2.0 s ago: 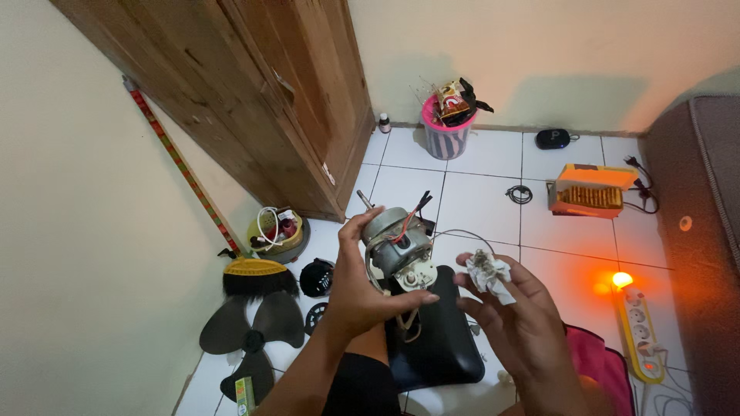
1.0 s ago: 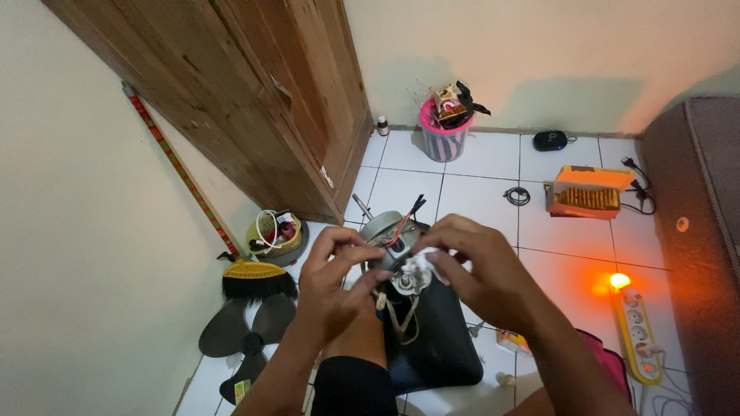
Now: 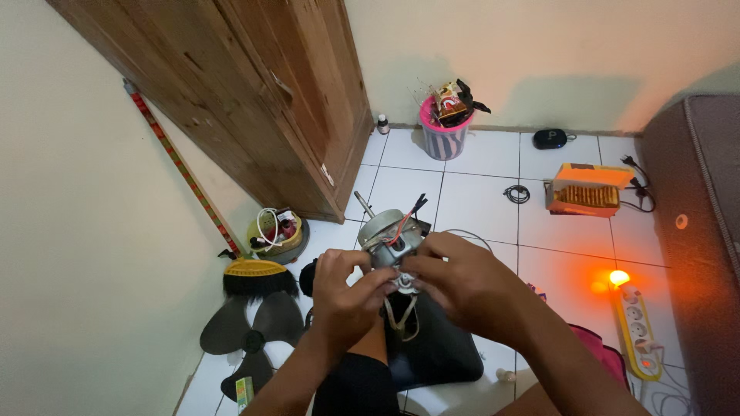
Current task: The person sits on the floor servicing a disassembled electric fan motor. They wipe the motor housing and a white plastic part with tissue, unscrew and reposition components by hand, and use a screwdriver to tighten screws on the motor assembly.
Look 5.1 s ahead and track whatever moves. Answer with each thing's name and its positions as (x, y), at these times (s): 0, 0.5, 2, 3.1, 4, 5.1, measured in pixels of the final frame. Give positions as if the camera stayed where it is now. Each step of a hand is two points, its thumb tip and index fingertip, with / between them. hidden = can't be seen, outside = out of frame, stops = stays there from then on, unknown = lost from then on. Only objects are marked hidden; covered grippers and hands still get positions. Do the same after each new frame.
stand fan with exposed motor and black base: (393, 243) (398, 242) (407, 241) (398, 241) (408, 208) (420, 207)
crumpled white tissue: (401, 278) (415, 265) (454, 245) (413, 353) (360, 180) (363, 188)
left hand: (391, 287)/(389, 275) (431, 312)/(362, 235) (455, 270)/(376, 233) (410, 348)/(427, 343) (403, 200)/(397, 186) (421, 203)/(409, 194)
right hand: (423, 290)/(406, 270) (438, 279)/(421, 262) (454, 228)/(470, 216) (424, 362)/(424, 349) (432, 237)/(427, 227) (442, 234)/(444, 206)

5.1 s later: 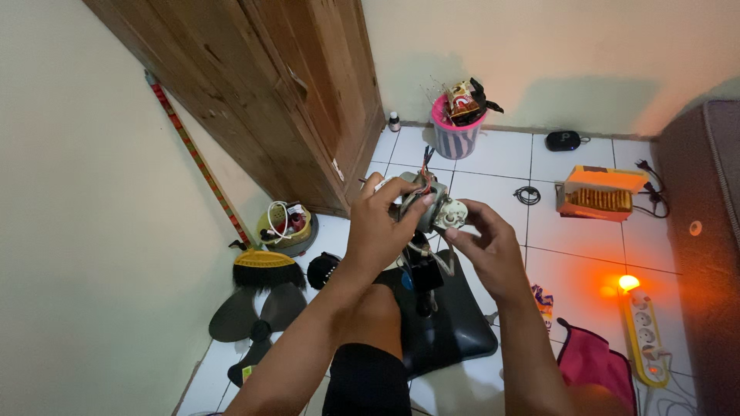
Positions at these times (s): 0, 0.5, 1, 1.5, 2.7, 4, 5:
stand fan with exposed motor and black base: (428, 205) (425, 205) (427, 201) (402, 141) (387, 143) (413, 200) (415, 209)
crumpled white tissue: (372, 184) hidden hidden hidden hidden (379, 156) (371, 181)
left hand: (429, 200)/(417, 190) (423, 197)/(412, 188) (427, 195)/(416, 185) (400, 110)/(389, 111) (386, 112)/(386, 113) (400, 183)/(405, 182) (404, 204)/(405, 198)
right hand: (449, 232)/(452, 204) (434, 284)/(438, 243) (403, 287)/(418, 238) (393, 225)/(399, 215) (378, 228)/(405, 204) (418, 265)/(424, 243) (454, 341)/(464, 346)

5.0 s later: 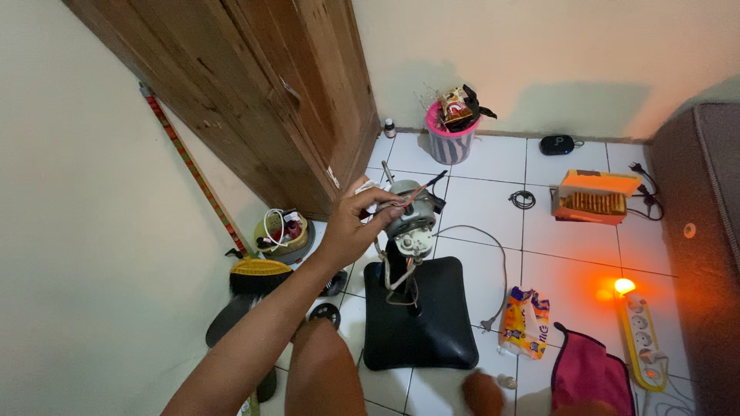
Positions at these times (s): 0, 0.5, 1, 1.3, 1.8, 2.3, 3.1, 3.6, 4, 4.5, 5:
crumpled white tissue: (365, 188) (363, 194) (362, 191) (349, 235) (411, 282) (424, 279) (396, 318) (372, 231) (359, 210) stops
green-handled screwdriver: hidden (355, 376) (440, 360) (490, 351) (467, 281) (446, 265) (467, 264) (477, 232) (459, 217) (452, 214) (448, 210)
left hand: (399, 211)/(400, 206) (400, 212)/(398, 204) (401, 205)/(401, 196) (339, 224)/(350, 222) (385, 238)/(445, 248) (398, 238)/(443, 244) (412, 295)/(411, 307) (442, 257)/(361, 202) (450, 256)/(383, 189) (442, 249)/(391, 190) (443, 254)/(391, 191)
right hand: (453, 347)/(462, 351) (337, 363)/(340, 358) (386, 367)/(388, 355) (501, 345)/(504, 330) (464, 292)/(467, 274) (462, 284)/(452, 286) (465, 276)/(473, 277) (481, 231)/(502, 239) (468, 214)/(483, 211) (463, 212)/(467, 202) (467, 208)/(465, 196)

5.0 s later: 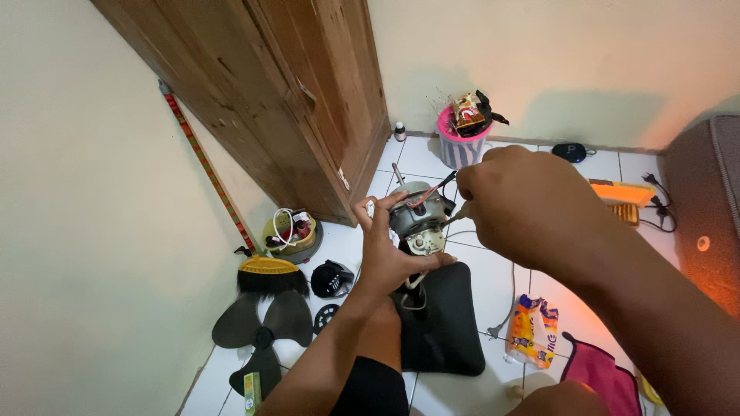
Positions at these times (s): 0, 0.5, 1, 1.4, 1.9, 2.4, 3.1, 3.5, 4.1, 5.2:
stand fan with exposed motor and black base: (419, 215) (418, 216) (421, 216) (420, 219) (419, 222) (424, 223) (426, 220) (428, 229) (431, 235) (425, 238)
crumpled white tissue: (371, 209) (371, 211) (374, 211) (376, 211) (378, 208) (384, 212) (383, 213) (423, 178) hidden hidden
left hand: (451, 259)/(401, 194) (450, 261)/(400, 194) (454, 262)/(403, 196) (456, 261)/(405, 197) (456, 258)/(409, 197) (463, 261)/(414, 201) (462, 266)/(411, 196) (428, 241)/(445, 219) (444, 235)/(465, 208) (430, 233)/(447, 220)
right hand: (478, 213)/(476, 201) (478, 212)/(482, 201) (473, 208)/(494, 203) (471, 208)/(482, 209) (454, 208)/(450, 192) (457, 205)/(454, 190) (459, 201)/(456, 191) (463, 208)/(453, 196) (475, 210)/(469, 194) (474, 199)/(445, 198)

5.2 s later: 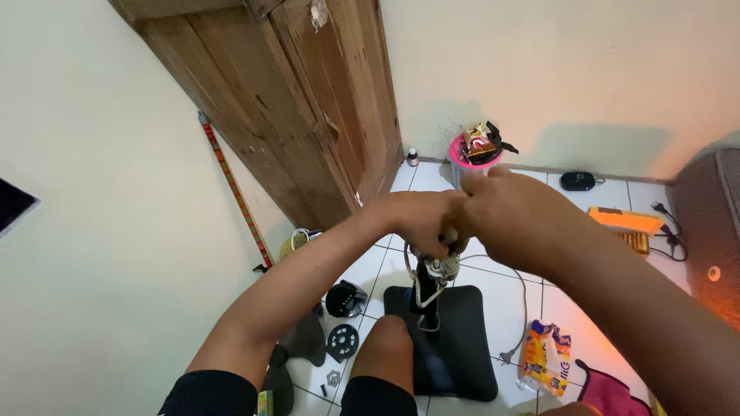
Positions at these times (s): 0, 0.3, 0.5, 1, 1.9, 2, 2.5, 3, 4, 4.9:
stand fan with exposed motor and black base: (438, 261) (439, 261) (440, 262) (440, 266) (431, 240) stops
crumpled white tissue: hidden hidden hidden hidden hidden hidden hidden (487, 352) (343, 383) (391, 249)
green-handled screwdriver: hidden hidden hidden (500, 272) (511, 363) (519, 355) (539, 344) (557, 333) outside (481, 281)
left hand: (442, 257)/(459, 245) (439, 257)/(456, 244) (446, 259)/(462, 245) (446, 248)/(443, 244) (450, 385)/(449, 391) (451, 380)/(451, 387) (457, 382)/(455, 389) (511, 351)/(506, 350) (390, 365)/(387, 351) (451, 294)/(434, 267)
right hand: (486, 226)/(458, 224) (485, 227)/(462, 223) (484, 232)/(464, 229) (532, 302)/(531, 276) (495, 359)/(502, 349) (497, 348)/(505, 338) (515, 344)/(525, 352) (552, 329)/(563, 338) outside (475, 289)/(497, 286)

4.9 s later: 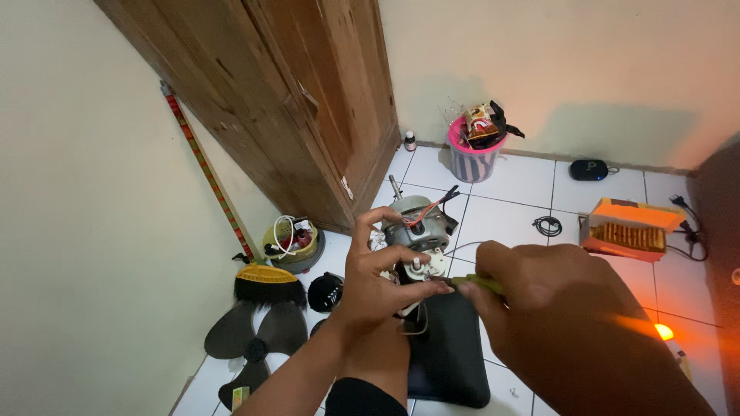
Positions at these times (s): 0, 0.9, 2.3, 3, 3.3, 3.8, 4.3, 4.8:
stand fan with exposed motor and black base: (419, 231) (418, 228) (406, 244) (408, 266) (407, 269) (410, 268) (408, 278) (410, 281)
crumpled white tissue: (377, 240) (379, 236) (386, 235) (388, 234) (388, 235) (386, 223) hidden hidden
left hand: (441, 293)/(424, 262) (442, 284)/(423, 256) (453, 277)/(435, 246) (455, 276)/(436, 244) (451, 275)/(434, 243) (429, 286)/(427, 250) (422, 278)/(432, 227) (428, 270)/(432, 229)
right hand: (466, 290)/(493, 288) (467, 276)/(488, 277) (442, 250)/(449, 228) (442, 246)/(438, 231) (448, 250)/(446, 236) (434, 249)/(414, 221) (428, 263)/(421, 249) (426, 262)/(405, 228)

